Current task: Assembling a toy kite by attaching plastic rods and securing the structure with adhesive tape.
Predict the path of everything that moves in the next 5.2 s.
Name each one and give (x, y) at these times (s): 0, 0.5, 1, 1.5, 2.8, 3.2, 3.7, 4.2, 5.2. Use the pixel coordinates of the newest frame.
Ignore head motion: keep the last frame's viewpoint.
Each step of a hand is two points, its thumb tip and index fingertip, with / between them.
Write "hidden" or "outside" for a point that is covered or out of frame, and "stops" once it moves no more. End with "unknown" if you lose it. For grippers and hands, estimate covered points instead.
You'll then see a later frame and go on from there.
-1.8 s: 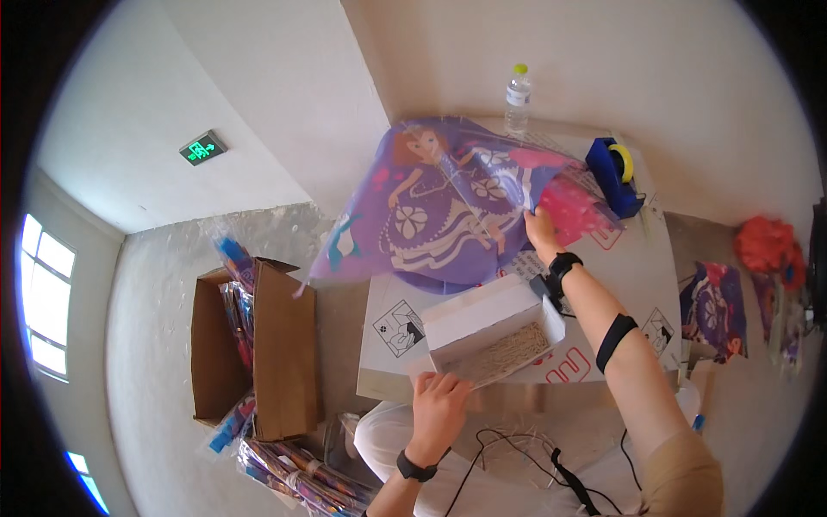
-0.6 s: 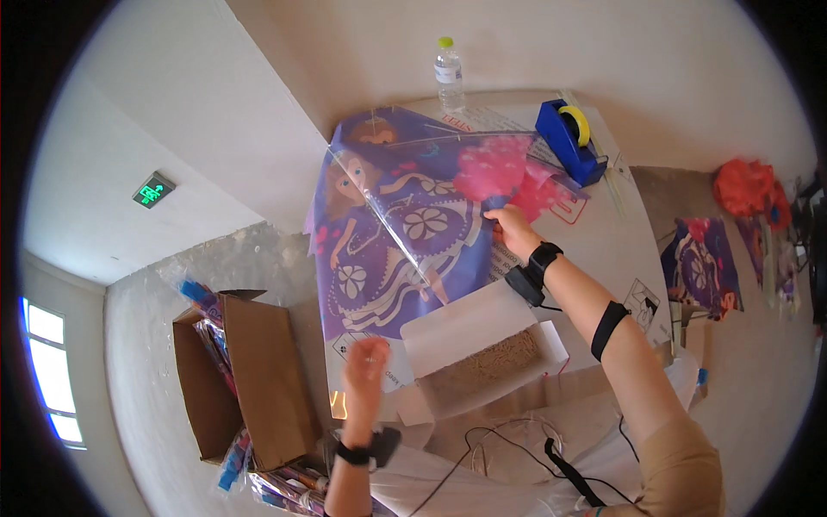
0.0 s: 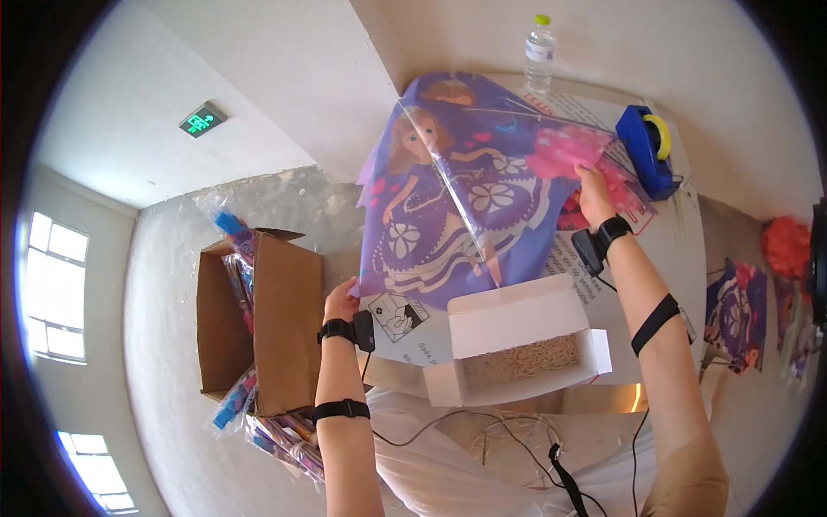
purple princess kite with rods: (455, 200) (462, 177) (473, 179) (444, 171) (525, 162) stops
small white cardboard box: (519, 352) (519, 352) (519, 352) (519, 352) (449, 202) (438, 189) (461, 189) stops
left hand: (349, 275)/(359, 280) (337, 199)/(326, 184) (347, 222)/(338, 210) (370, 220)/(353, 205) (377, 223)/(354, 203) (376, 219)/(369, 224) (503, 432)/(484, 408) (546, 454)/(542, 432) (550, 463)/(554, 446)
right hand: (574, 160)/(569, 166) (598, 180)/(603, 183) (604, 164)/(607, 160) (589, 192)/(584, 194) (699, 425)/(715, 409) (724, 395)/(730, 390) (724, 331)/(729, 328) (738, 328)/(737, 328) (748, 334)/(748, 330)

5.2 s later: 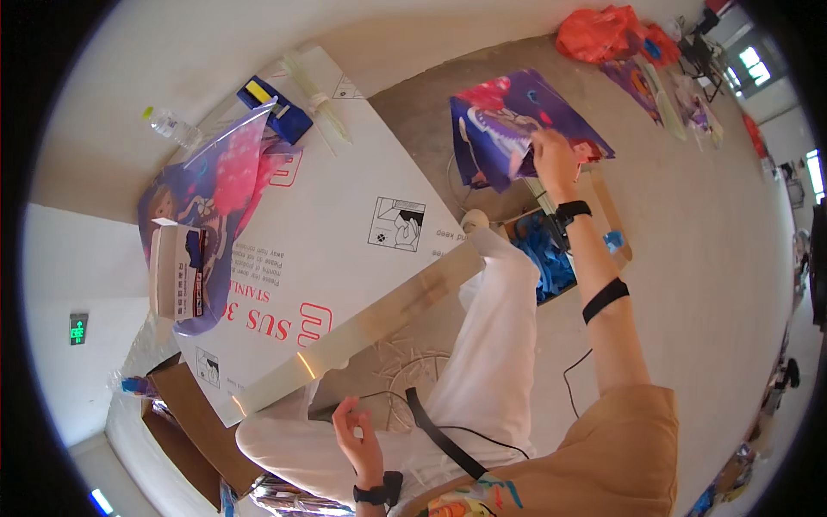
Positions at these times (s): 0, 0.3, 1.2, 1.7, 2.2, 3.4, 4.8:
purple princess kite sheet: (519, 127) (484, 95) (361, 306) (340, 300) (353, 274) (340, 262) (331, 290)
left hand: (361, 416)/(350, 400) (358, 415)/(346, 400) (299, 403)/(297, 390) (293, 399)/(292, 395) (327, 402)/(330, 399) (327, 397)/(332, 392) (307, 408)/(327, 408)
right hand: (536, 142)/(533, 137) (521, 103)/(512, 95) (395, 288)/(377, 286) (392, 284)/(392, 262) (402, 236)/(399, 218) (341, 367)/(342, 364) (328, 426)/(319, 412)

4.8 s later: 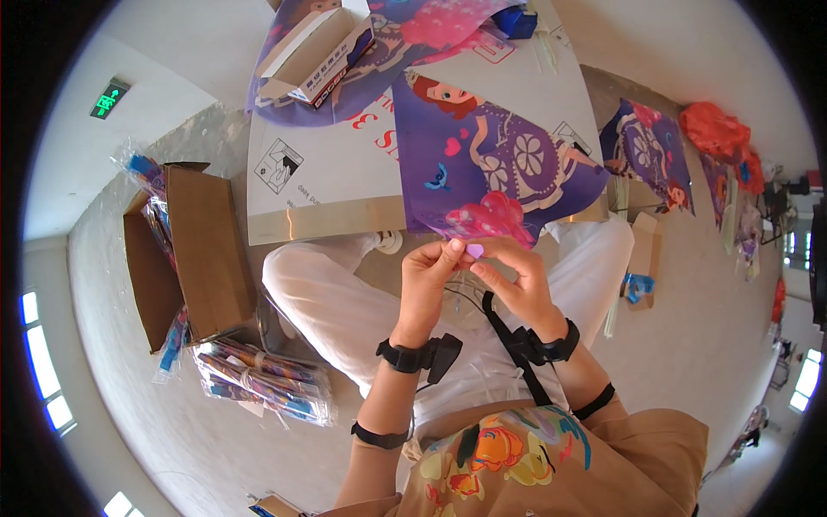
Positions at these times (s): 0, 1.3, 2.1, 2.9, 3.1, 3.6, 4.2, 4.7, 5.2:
purple princess kite sheet: (485, 162) (483, 160) (483, 160) (483, 160) (482, 159) (506, 154) (497, 144) (484, 143) (485, 149)
left hand: (454, 239)/(470, 251) (463, 249)/(468, 259) (463, 254)/(465, 265) (460, 255)/(463, 258) (461, 257)/(465, 256) (411, 306)/(410, 308) (430, 310)/(432, 294) (457, 262)/(457, 251) (449, 263)/(439, 221)
right hand: (474, 268)/(471, 248) (480, 259)/(482, 254) (481, 262)/(477, 255) (478, 258)/(480, 256) (471, 254)/(476, 252) (652, 45)/(644, 45) outside (524, 122)/(534, 93) (501, 179)/(510, 153)

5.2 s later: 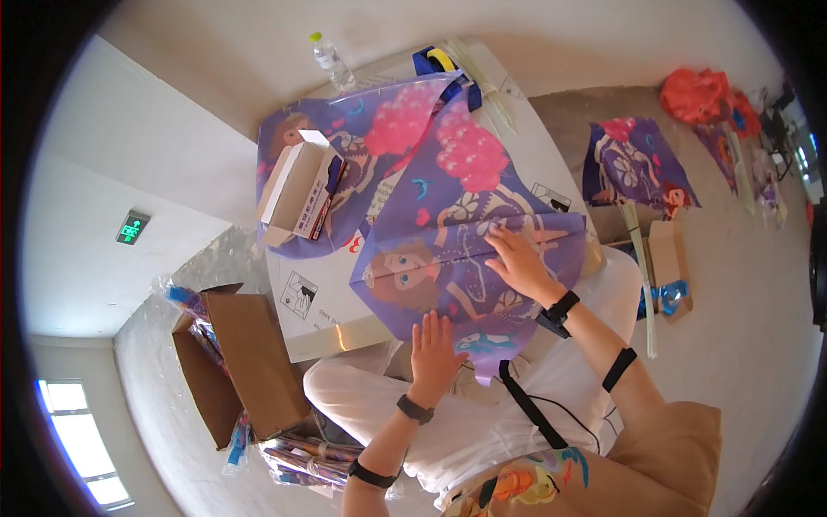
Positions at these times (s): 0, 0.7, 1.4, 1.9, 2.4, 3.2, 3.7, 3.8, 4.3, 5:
left hand: (463, 350)/(444, 316) (450, 295)/(450, 270) (391, 298)/(380, 269) (383, 296)/(365, 273) (444, 286)/(430, 261) (432, 243)/(416, 222) (391, 249)/(365, 232) (382, 250)/(357, 235) (367, 257)/(339, 242) (462, 290)/(443, 263)
right hand: (490, 262)/(492, 235) (497, 281)/(498, 261) (543, 269)/(561, 244) (563, 252)/(578, 229) (483, 277)/(486, 250) (435, 241)/(443, 212) (556, 204)/(570, 184) (563, 202)/(577, 183) (565, 199)/(583, 182) (471, 285)/(464, 258)

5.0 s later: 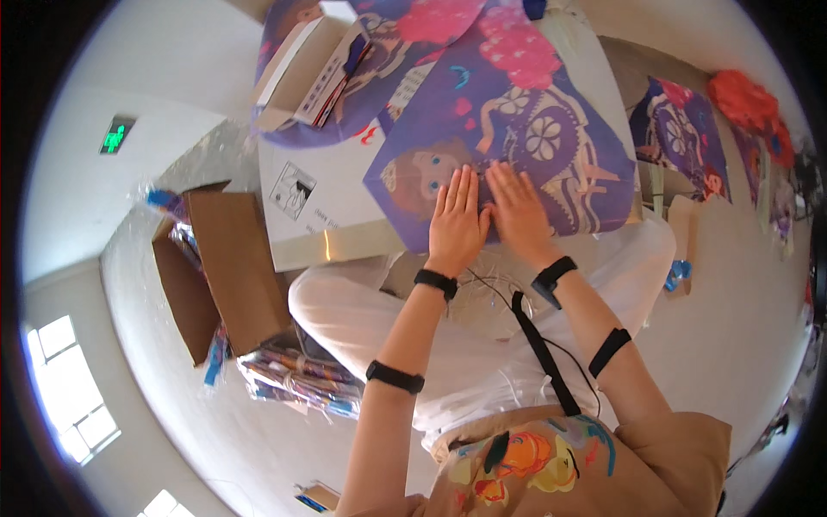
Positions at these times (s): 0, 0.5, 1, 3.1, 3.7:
purple princess kite sheet: (510, 142) (511, 141) (522, 130) (506, 143) (506, 143)
thin white plastic rod: hidden hidden hidden (208, 360) (561, 170)
left hand: (488, 207)/(471, 172) (426, 185)/(377, 170) (334, 185)/(320, 177) (179, 438)/(175, 423) (288, 85)/(292, 86)
right hand: (498, 204)/(497, 172) (602, 194)/(630, 172) (625, 177)/(651, 156) (483, 321)/(481, 286) (590, 272)/(573, 284)

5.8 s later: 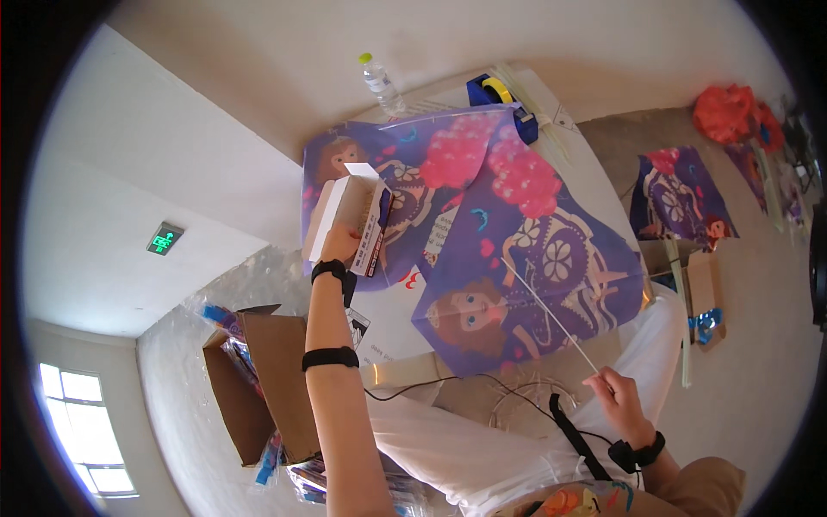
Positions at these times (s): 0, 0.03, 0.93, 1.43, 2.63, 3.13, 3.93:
thin white plastic rod: (550, 317) (550, 317) (550, 324) (501, 386) (536, 427) (510, 349) (478, 311)
left hand: (357, 243)/(350, 242) (359, 244)/(351, 243) (353, 250)/(349, 250) (413, 366)/(417, 363) (455, 427)/(456, 421) (504, 365)/(502, 360) (444, 333)/(440, 315)
right hand: (591, 380)/(589, 384) (593, 381)/(590, 385) (592, 384)/(590, 390) (588, 404)/(580, 398) (613, 422)/(606, 419) (530, 346)/(534, 345) (517, 303)/(521, 302)

